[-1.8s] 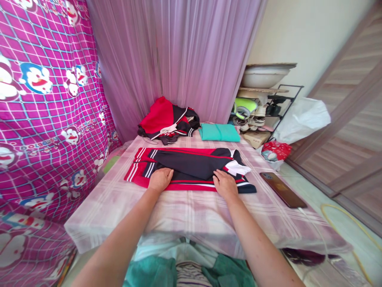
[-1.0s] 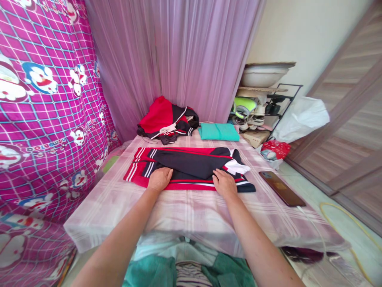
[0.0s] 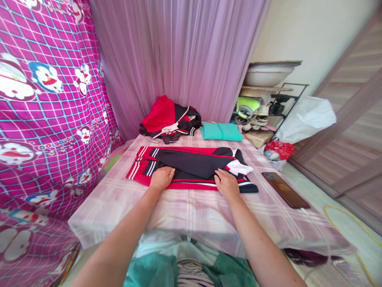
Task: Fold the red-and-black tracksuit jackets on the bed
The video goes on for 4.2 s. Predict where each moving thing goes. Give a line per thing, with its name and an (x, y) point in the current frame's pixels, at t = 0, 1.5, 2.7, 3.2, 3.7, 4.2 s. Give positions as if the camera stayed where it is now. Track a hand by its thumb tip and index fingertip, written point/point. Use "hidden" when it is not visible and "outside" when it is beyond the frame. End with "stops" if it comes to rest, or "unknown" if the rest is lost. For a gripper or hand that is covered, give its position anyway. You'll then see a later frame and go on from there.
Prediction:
left hand: (174, 170)/(173, 173) (174, 170)/(173, 173) (174, 169)/(176, 164) (174, 164)/(172, 158) (174, 156)/(172, 156) (162, 155)/(162, 153)
right hand: (217, 175)/(214, 171) (213, 175)/(212, 171) (218, 172)/(212, 170) (205, 164)/(205, 158) (208, 156)/(209, 149) (204, 162)/(203, 158)

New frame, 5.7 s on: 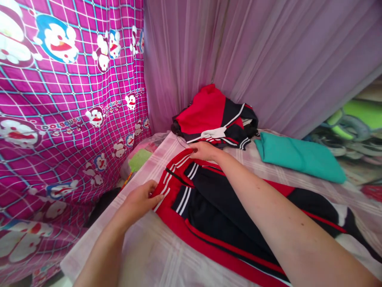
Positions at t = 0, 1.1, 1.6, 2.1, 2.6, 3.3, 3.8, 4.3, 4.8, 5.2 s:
red-and-black tracksuit jacket: (245, 217) (278, 230) (274, 229) (271, 227) (278, 231) (283, 234) (281, 233) (271, 229) (248, 216) (249, 216)
left hand: (165, 194)/(160, 195) (283, 260)/(272, 253) (259, 261)/(264, 239) (246, 257)/(252, 233) (264, 261)/(263, 238) (247, 245)/(244, 217) (249, 248)/(245, 219) (249, 231)/(245, 216) (226, 168)/(223, 161) (228, 174)/(221, 162)
right hand: (191, 157)/(187, 155) (263, 175)/(252, 162) (245, 177)/(243, 172) (242, 176)/(242, 173) (244, 172)/(242, 166) (214, 170)/(208, 163) (213, 163)/(207, 160) (260, 179)/(256, 170) (313, 207)/(330, 201) (324, 215)/(324, 205)

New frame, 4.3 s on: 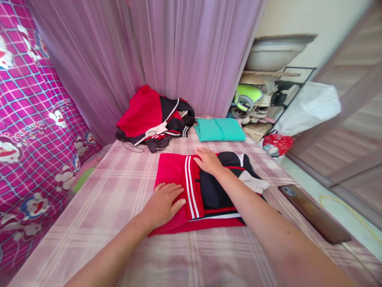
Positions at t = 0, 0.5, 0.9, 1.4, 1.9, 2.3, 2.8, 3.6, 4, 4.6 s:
red-and-black tracksuit jacket: (204, 191) (197, 190) (197, 190) (182, 180) (182, 182) (191, 187) stops
left hand: (185, 200)/(186, 190) (172, 159)/(170, 154) (175, 163)/(169, 156) (154, 182)/(152, 183) (158, 188)/(155, 189) (164, 202)/(157, 200) (163, 194)/(160, 201) (165, 197)/(161, 200) (162, 194)/(159, 195) (158, 194)/(152, 198)
right hand: (194, 158)/(193, 152) (230, 164)/(239, 156) (235, 166)/(236, 160) (185, 129)/(182, 117) (202, 178)/(206, 164) (219, 176)/(219, 167) (223, 182)/(221, 187) (219, 188)/(218, 191) (225, 182)/(224, 184) (224, 179)/(225, 178)

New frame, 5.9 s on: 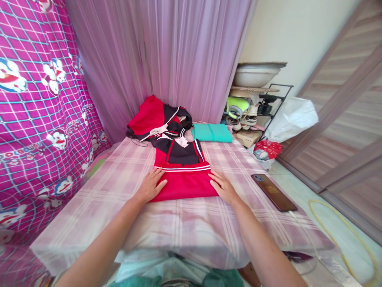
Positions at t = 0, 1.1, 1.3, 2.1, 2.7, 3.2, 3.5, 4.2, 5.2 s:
left hand: (165, 181)/(165, 171) (144, 195)/(152, 184) (144, 192)/(149, 187) (162, 179)/(166, 173) (170, 176)/(169, 167) (157, 169)/(154, 168) (157, 166)/(153, 166) (180, 177)/(177, 168) (167, 174)/(167, 167)
right hand: (210, 181)/(206, 175) (219, 196)/(209, 184) (221, 192)/(212, 187) (204, 175)/(197, 167) (194, 174)/(195, 168) (206, 169)/(206, 170) (206, 165)/(205, 166) (194, 165)/(194, 158) (199, 179)/(197, 171)

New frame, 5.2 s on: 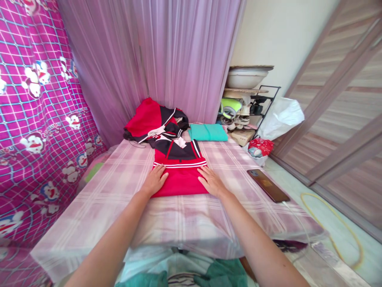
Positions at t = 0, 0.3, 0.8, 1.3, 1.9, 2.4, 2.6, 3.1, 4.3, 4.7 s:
left hand: (167, 173)/(166, 167) (162, 177)/(163, 170) (155, 184)/(154, 184) (152, 189)/(153, 184) (144, 150)/(143, 155) (156, 148)/(154, 152) (154, 148)/(151, 151) (174, 154)/(173, 150) (155, 162)/(150, 159) (155, 163)/(152, 162)
right hand: (198, 177)/(196, 170) (202, 179)/(199, 171) (213, 193)/(206, 175) (215, 182)/(208, 176) (215, 151)/(211, 155) (200, 148)/(200, 151) (200, 149)/(201, 150) (174, 150)/(174, 148) (197, 157)/(198, 153) (208, 168)/(208, 169)

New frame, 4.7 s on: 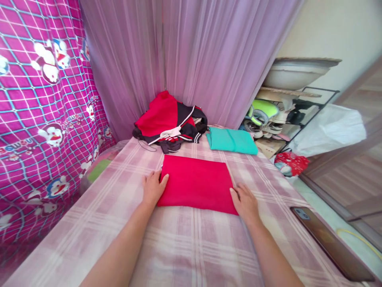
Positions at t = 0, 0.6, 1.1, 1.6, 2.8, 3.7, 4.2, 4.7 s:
red-and-black tracksuit jacket: (196, 184) (197, 182) (205, 182) stops
left hand: (165, 175)/(162, 172) (166, 174)/(163, 169) (172, 172)/(170, 164) (192, 172)/(188, 162) (180, 187)/(178, 176) (170, 181)/(171, 177) (177, 175)/(179, 168) (187, 165)/(187, 158)
right hand: (232, 190)/(230, 189) (229, 187)/(228, 187) (242, 186)/(242, 184) (220, 186)/(217, 177) (233, 188)/(230, 179) (237, 185)/(235, 177) (235, 178)/(232, 170) (190, 153)/(186, 158)

